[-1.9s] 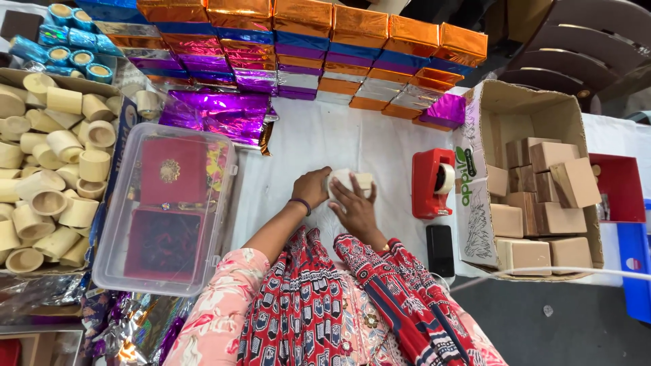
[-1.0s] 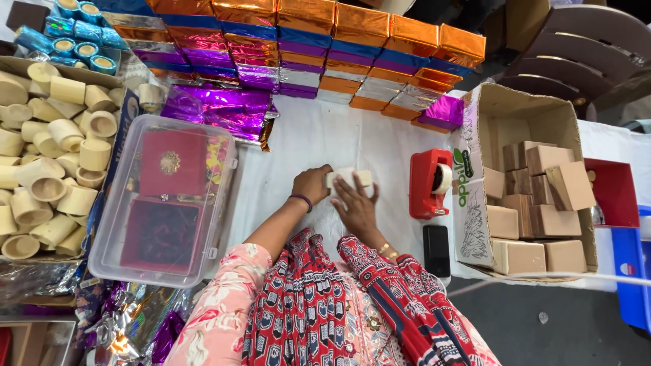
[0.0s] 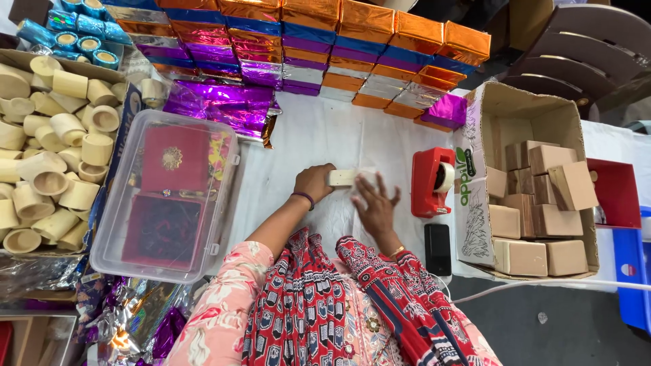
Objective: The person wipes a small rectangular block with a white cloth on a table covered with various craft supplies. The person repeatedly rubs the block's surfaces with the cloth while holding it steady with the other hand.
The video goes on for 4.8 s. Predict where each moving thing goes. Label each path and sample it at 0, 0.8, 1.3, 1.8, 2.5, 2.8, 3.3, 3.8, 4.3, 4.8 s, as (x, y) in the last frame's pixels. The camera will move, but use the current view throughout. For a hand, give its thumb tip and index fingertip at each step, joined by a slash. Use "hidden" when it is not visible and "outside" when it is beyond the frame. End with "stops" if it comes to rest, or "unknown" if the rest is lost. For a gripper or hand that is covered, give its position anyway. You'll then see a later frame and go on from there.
white cloth: (366, 178) (353, 179) (361, 179) (372, 177) (342, 176) (375, 174) (367, 173) (348, 176) stops
right hand: (348, 199)/(353, 179) (337, 202)/(342, 181) (345, 202)/(349, 182) (351, 196)/(357, 177) (330, 197)/(338, 174) (355, 193)/(364, 172) (349, 190)/(360, 170) (336, 197)/(344, 173) (330, 203)/(339, 177) (330, 204)/(336, 178)

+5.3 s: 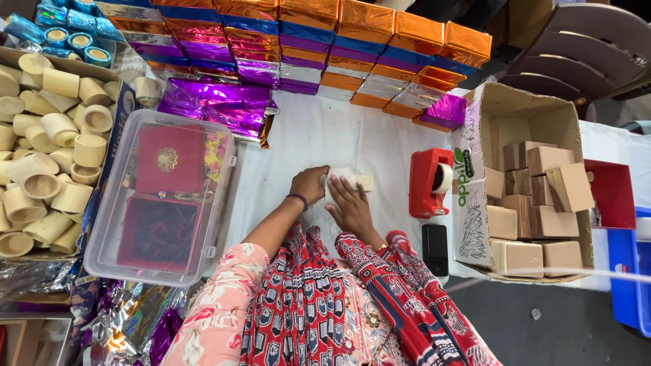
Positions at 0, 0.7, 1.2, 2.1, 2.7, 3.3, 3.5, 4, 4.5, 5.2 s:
white cloth: (341, 178) (365, 184) (359, 187) (348, 186) (361, 186) (368, 178) (343, 176) (355, 175) (361, 176) (341, 178)
right hand: (326, 206)/(331, 180) (348, 207)/(352, 185) (341, 210)/(345, 187) (335, 208)/(335, 189) (347, 207)/(348, 187) (351, 197)/(356, 176) (331, 195)/(339, 169) (341, 194)/(347, 172) (347, 194)/(352, 173) (333, 196)/(334, 175)

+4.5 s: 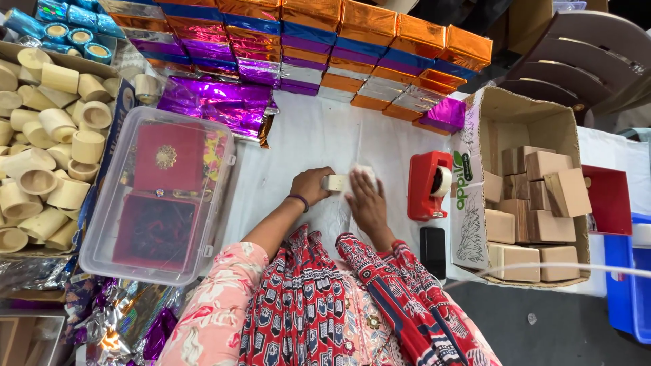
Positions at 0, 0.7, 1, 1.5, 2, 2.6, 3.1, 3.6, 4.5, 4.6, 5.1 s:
white cloth: (362, 176) (342, 177) (370, 178) (367, 184) (362, 187) (372, 183) (372, 180) (370, 181) (363, 179) (346, 180) (343, 180)
right hand: (347, 193)/(353, 172) (334, 195)/(335, 174) (358, 196)/(360, 176) (351, 207)/(356, 185) (350, 207)/(350, 187) (358, 203)/(361, 182) (358, 203)/(362, 183) (351, 197)/(359, 176) (348, 194)/(357, 175) (334, 198)/(342, 174) (327, 204)/(336, 179)

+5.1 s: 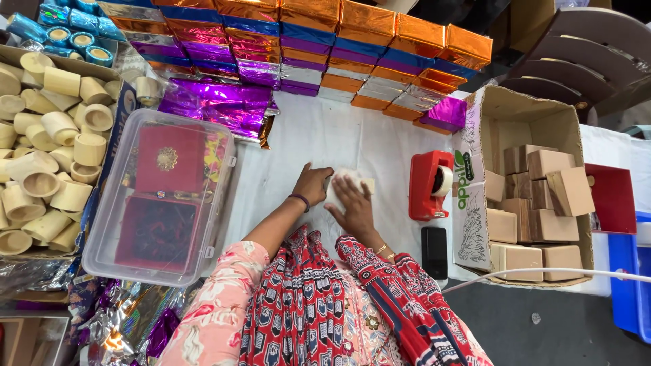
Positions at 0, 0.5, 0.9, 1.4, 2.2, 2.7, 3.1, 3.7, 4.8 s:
white cloth: (345, 180) (344, 183) (362, 178) (364, 179) (353, 201) (381, 190) (357, 187) (357, 176) (356, 185)
left hand: (327, 190)/(332, 176) (326, 189)/(334, 178) (333, 193)/(336, 179) (333, 193)/(337, 178) (335, 194)/(339, 173) (340, 195)/(332, 164) (328, 202)/(324, 165) stops
right hand: (329, 204)/(337, 179) (328, 204)/(338, 179) (344, 193)/(353, 172) (347, 196)/(356, 174) (348, 215)/(345, 196) (383, 189)/(381, 185) (342, 210)/(350, 184) (351, 190)/(353, 173) (342, 204)/(348, 184)

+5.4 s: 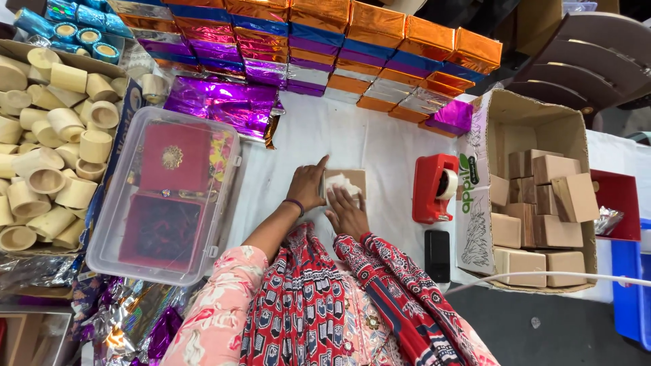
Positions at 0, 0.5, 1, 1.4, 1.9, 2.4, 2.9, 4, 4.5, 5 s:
white cloth: (341, 186) (341, 184) (342, 181) (357, 185) (362, 182) (360, 182) (362, 185) (344, 188) (349, 190) (355, 190)
left hand: (326, 203)/(325, 156) (325, 201)/(325, 159) (326, 204)/(326, 160) (326, 205)/(324, 160) (324, 203)/(325, 165) stops
right hand: (328, 211)/(329, 189) (327, 213)/(329, 188) (326, 209)/(331, 184) (340, 213)/(348, 188) (344, 205)/(352, 181) (345, 203)/(352, 180) (345, 209)/(353, 185) (326, 216)/(336, 191) (331, 218)/(342, 192) (335, 218)/(347, 193)

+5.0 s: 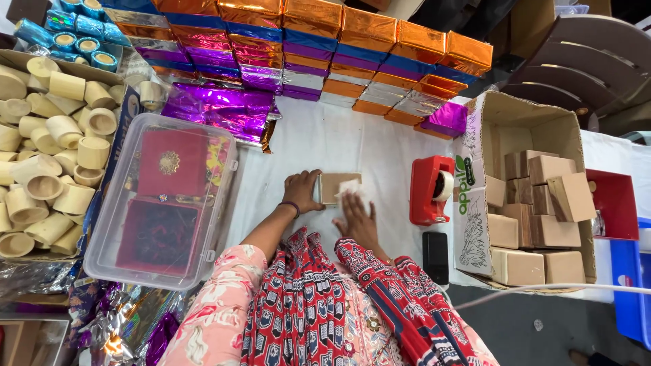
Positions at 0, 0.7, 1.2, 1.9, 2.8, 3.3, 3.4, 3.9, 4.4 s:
white cloth: (352, 191) (330, 178) (330, 181) (358, 178) (342, 174) (343, 172) (360, 176) (357, 175) (356, 189)
left hand: (323, 209)/(320, 171) (323, 206)/(319, 170) (323, 208)/(319, 171) (324, 209)/(320, 171) (323, 209)/(319, 172) (324, 207)/(320, 171) (322, 208)/(320, 171) (325, 211)/(321, 168) (336, 198)/(329, 179)
right hand: (333, 219)/(344, 194) (318, 204)/(323, 180) (321, 207)/(323, 184) (340, 198)/(350, 175) (327, 193)/(337, 168) (331, 191)/(337, 168) (342, 193)/(352, 171) (339, 194)/(350, 172) (354, 207)/(356, 180)

